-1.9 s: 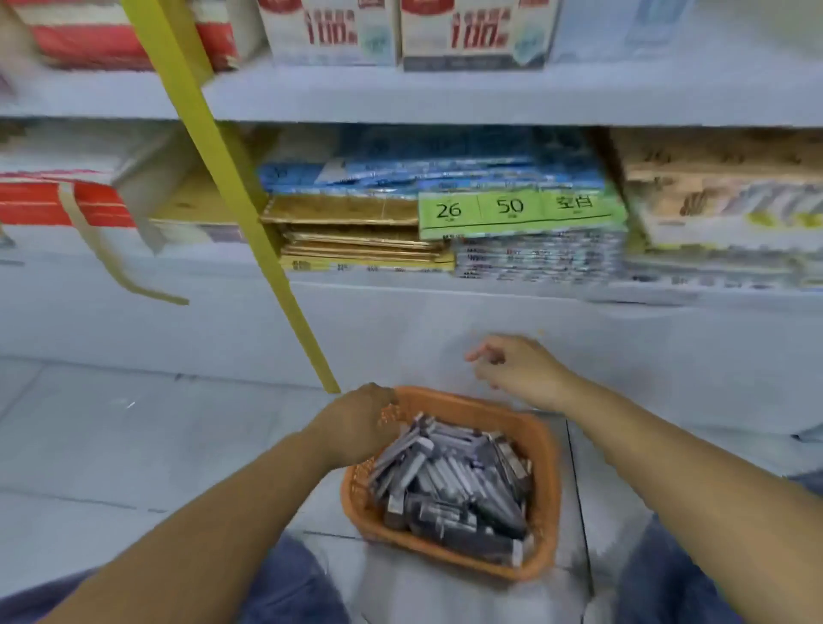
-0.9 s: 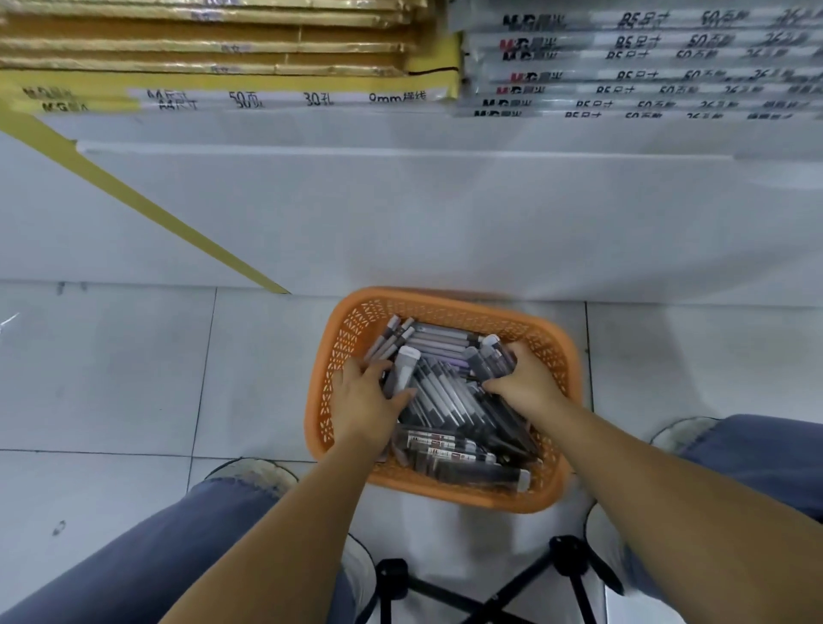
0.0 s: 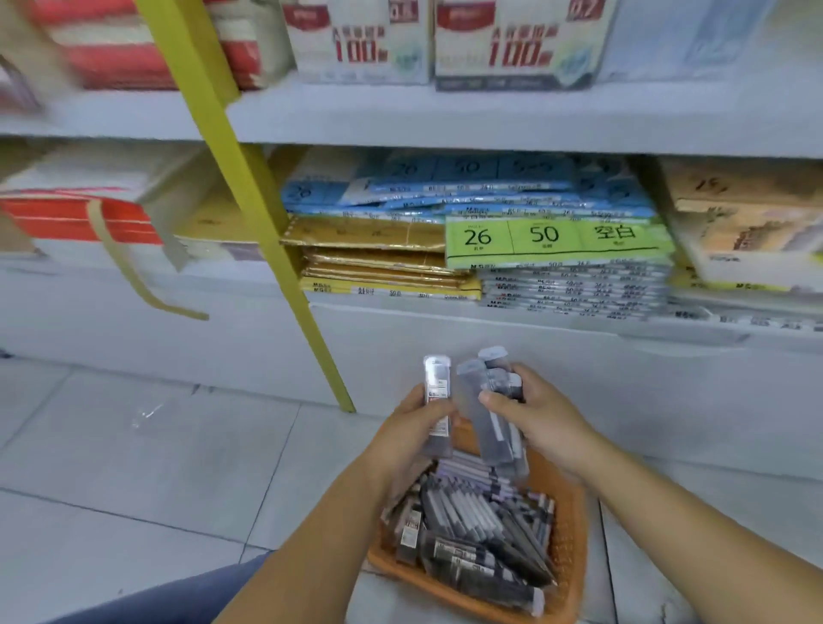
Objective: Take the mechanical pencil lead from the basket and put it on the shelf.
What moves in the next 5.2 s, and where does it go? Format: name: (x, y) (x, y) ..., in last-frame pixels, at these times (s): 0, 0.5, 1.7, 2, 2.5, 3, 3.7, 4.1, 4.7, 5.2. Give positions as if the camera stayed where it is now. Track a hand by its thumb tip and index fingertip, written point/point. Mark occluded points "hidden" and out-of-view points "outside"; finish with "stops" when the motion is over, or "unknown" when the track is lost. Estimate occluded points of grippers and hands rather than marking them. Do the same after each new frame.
bunch of pencil lead cases: (494, 409) (511, 217) (405, 128) (395, 115) (361, 83) outside outside outside outside outside
pencil lead case: hidden hidden (563, 121) (553, 132) (526, 118) outside outside stops
pencil lead case: hidden hidden (446, 122) (437, 100) (403, 71) outside outside outside outside outside
pencil lead case: hidden hidden hidden hidden hidden hidden hidden hidden (300, 20) (317, 19)
left hand: (460, 407)/(466, 392) (521, 259)/(503, 225) (444, 191)/(413, 147) (438, 174)/(407, 130) (415, 148)/(372, 101) (285, 61)/(236, 24) (311, 49)/(279, 1) (334, 78)/(316, 35) (298, 65)/(275, 24) (315, 62)/(284, 12)
right hand: (478, 390)/(481, 362) (496, 169)/(494, 143) (557, 85)/(565, 85) (572, 142)/(529, 81) (548, 106)/(519, 77) outside outside outside outside outside

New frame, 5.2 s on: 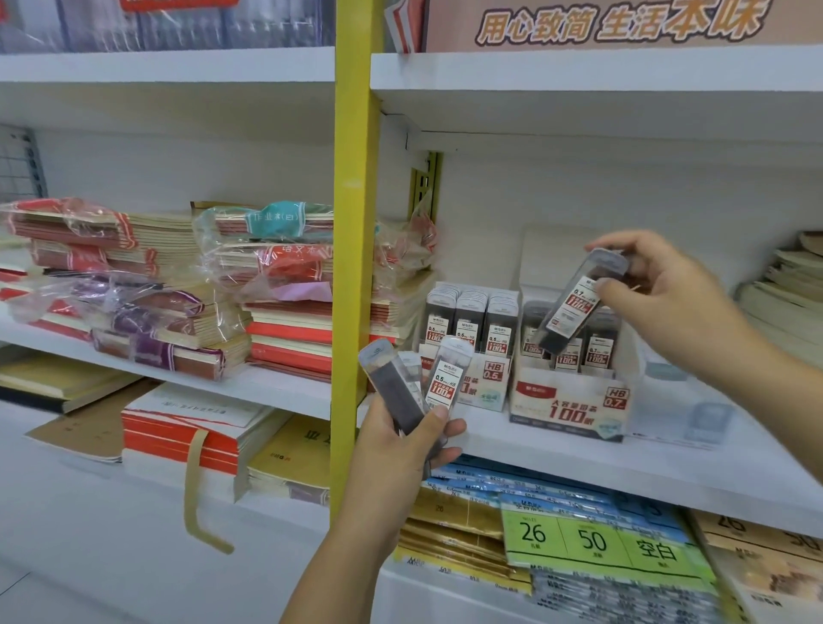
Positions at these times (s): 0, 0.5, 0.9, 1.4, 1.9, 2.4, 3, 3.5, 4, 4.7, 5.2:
bunch of pencil lead cases: (409, 389) (450, 387) (454, 392) (426, 395) (375, 382) (376, 377) hidden hidden hidden hidden hidden
pencil lead case: (580, 302) (573, 347) (573, 340) stops
pencil lead case: (445, 380) (487, 379) (495, 382) (525, 341) (445, 281) (434, 329) stops
pencil lead case: hidden hidden hidden hidden hidden hidden (436, 388) (450, 383) (547, 330) (537, 335) (537, 335)
pencil lead case: hidden hidden hidden hidden hidden hidden (397, 400) (403, 398) (457, 393) (481, 406) (480, 294)
left hand: (439, 404)/(424, 371) (481, 402)/(469, 375) (492, 404)/(478, 379) (466, 413)/(462, 400) (387, 388)/(398, 380) (392, 385)/(393, 371) (434, 400)/(425, 380) (435, 402)/(430, 377) (463, 395)/(484, 390) (491, 404)/(495, 397) (453, 387)/(436, 346)
right hand: (591, 282)/(586, 248) (576, 329)/(564, 315) (559, 334)/(540, 310) (544, 311)/(545, 294) (457, 258)/(453, 244) (439, 301)/(438, 286) (445, 349)/(435, 343) (473, 348)/(470, 325) (550, 307)/(549, 280) (497, 370)/(478, 345) (503, 270)/(496, 258)

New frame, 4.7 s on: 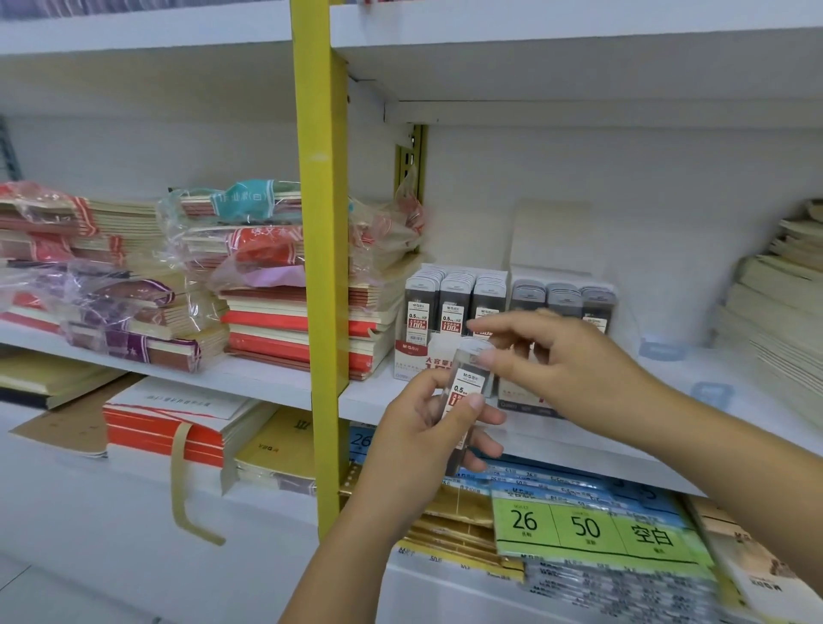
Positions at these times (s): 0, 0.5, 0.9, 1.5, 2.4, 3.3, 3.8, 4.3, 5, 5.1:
pencil lead case: (464, 392) (459, 273) (414, 315) stops
bunch of pencil lead cases: hidden hidden hidden hidden outside outside outside (502, 553) (442, 525) (446, 528)
pencil lead case: hidden hidden hidden hidden hidden outside outside (516, 568) (473, 542) (476, 545)
left hand: (475, 390)/(479, 382) (435, 373)/(418, 330) (439, 389)/(408, 334) (437, 530)/(446, 505) outside outside outside (521, 552)/(516, 528) (472, 523)/(464, 501) (475, 524)/(468, 498)
right hand: (479, 354)/(459, 328) (484, 247)/(474, 232) (414, 284)/(416, 271) (509, 470)/(488, 465) outside outside outside/(528, 587) (528, 539)/(500, 504) (568, 496)/(558, 479) (562, 495)/(550, 459)

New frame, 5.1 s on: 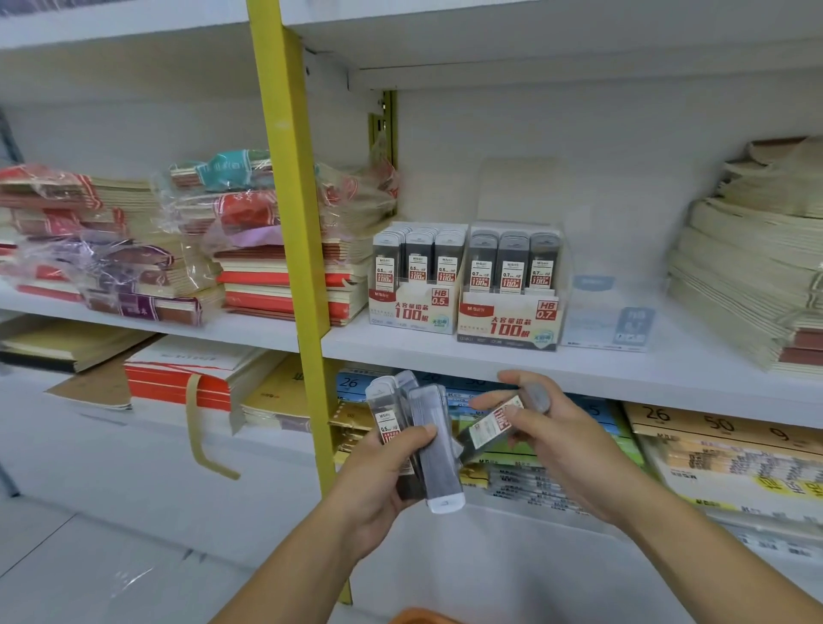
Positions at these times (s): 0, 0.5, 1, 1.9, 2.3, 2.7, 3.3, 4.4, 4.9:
bunch of pencil lead cases: (411, 437) (408, 427) (381, 358) (402, 380) (385, 382) (382, 392) (384, 390) (327, 348) (364, 373)
pencil lead case: (502, 421) (496, 406) (486, 253) (480, 263) stops
pencil lead case: (436, 449) (433, 437) (409, 363) (439, 384) (473, 368) (462, 385) (480, 383) (383, 270) (379, 268)
left hand: (434, 431)/(432, 416) (429, 417)/(431, 402) (397, 341)/(395, 324) (440, 369)/(432, 358) (418, 371)/(418, 364) (419, 384)/(411, 373) (425, 389)/(409, 368) (363, 340)/(341, 324) (394, 369)/(392, 353)
right hand: (501, 402)/(494, 376) (511, 384)/(501, 362) (484, 230)/(480, 201) (443, 410)/(446, 364) (490, 374)/(479, 350) (500, 386)/(475, 377) (499, 396)/(506, 351) (383, 246)/(372, 230) (396, 330)/(385, 314)

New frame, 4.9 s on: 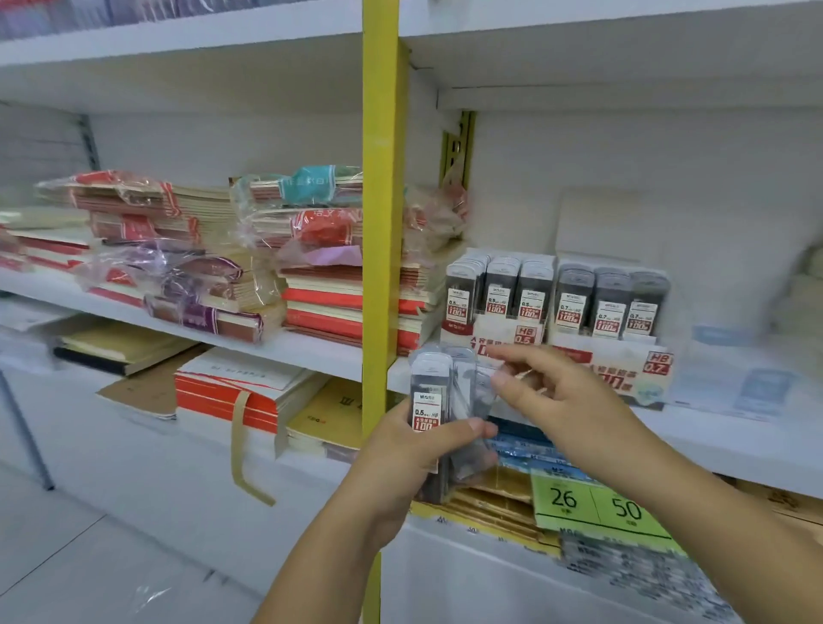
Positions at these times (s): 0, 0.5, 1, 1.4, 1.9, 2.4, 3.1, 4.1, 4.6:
bunch of pencil lead cases: (444, 418) (455, 449) (467, 460) (465, 446) (478, 409) (481, 420) (480, 457) (466, 398) (476, 400)
pencil lead case: (481, 399) (523, 433) (545, 438) (554, 418) (584, 293) (574, 305) stops
pencil lead case: hidden hidden hidden hidden hidden hidden (576, 441) (623, 261) (612, 308)
left hand: (482, 418)/(474, 397) (504, 471)/(495, 444) (516, 479)/(498, 446) (516, 460)/(497, 428) (521, 418)/(505, 397) (537, 433)/(509, 402) (528, 476)/(531, 458) (506, 396)/(497, 382) (517, 403)/(506, 385)
right hand: (488, 374)/(475, 353) (552, 408)/(538, 398) (565, 404)/(562, 387) (584, 381)/(591, 366) (586, 265)/(593, 240) (588, 314)/(572, 300) (568, 406)/(568, 393) (637, 243)/(633, 211) (591, 285)/(583, 262)

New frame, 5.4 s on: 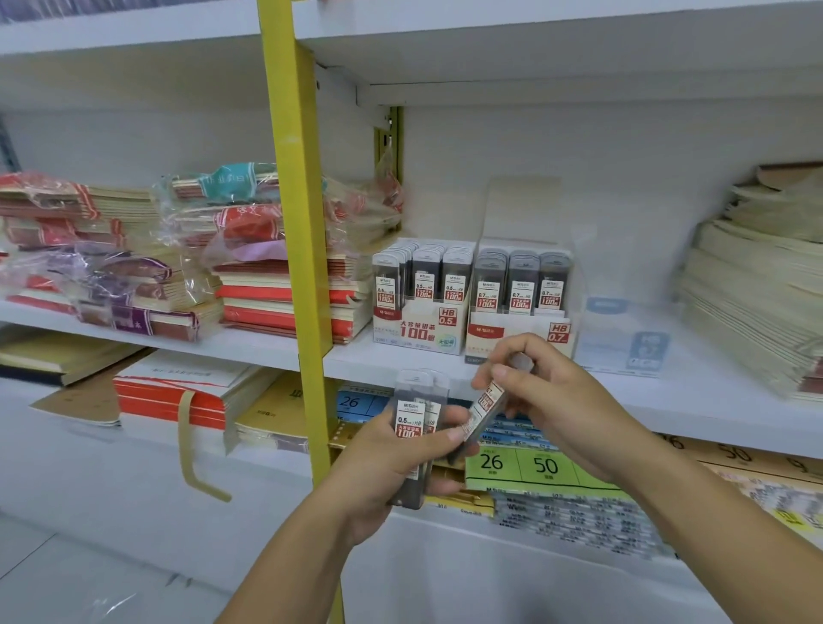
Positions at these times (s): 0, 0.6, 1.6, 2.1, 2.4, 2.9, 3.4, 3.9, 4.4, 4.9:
bunch of pencil lead cases: (415, 431) (406, 415) hidden hidden hidden hidden hidden hidden hidden hidden
pencil lead case: (486, 404) (507, 330) (552, 284) stops
pencil lead case: hidden hidden (441, 400) (464, 383) (430, 250) (417, 284) (405, 254) hidden hidden hidden
pencil lead case: hidden hidden (421, 392) (424, 402) (359, 372) (359, 355) (376, 353) (417, 266) (424, 287) (423, 297)
left hand: (465, 430)/(465, 408) (440, 404)/(439, 396) (459, 398)/(463, 376) (450, 393)/(454, 375) (365, 359)/(376, 353) (361, 350)/(371, 340) (385, 353)/(390, 337) (416, 346)/(376, 297) (419, 352)/(386, 304) (414, 561)/(407, 498)
right hand: (488, 367)/(484, 360) (517, 303)/(522, 286) (475, 357)/(464, 337) (478, 355)/(473, 343) (447, 235)/(448, 231) (411, 266)/(414, 249) (377, 294)/(367, 275) (428, 231)/(417, 216) (423, 255)/(415, 241) (480, 481)/(465, 475)

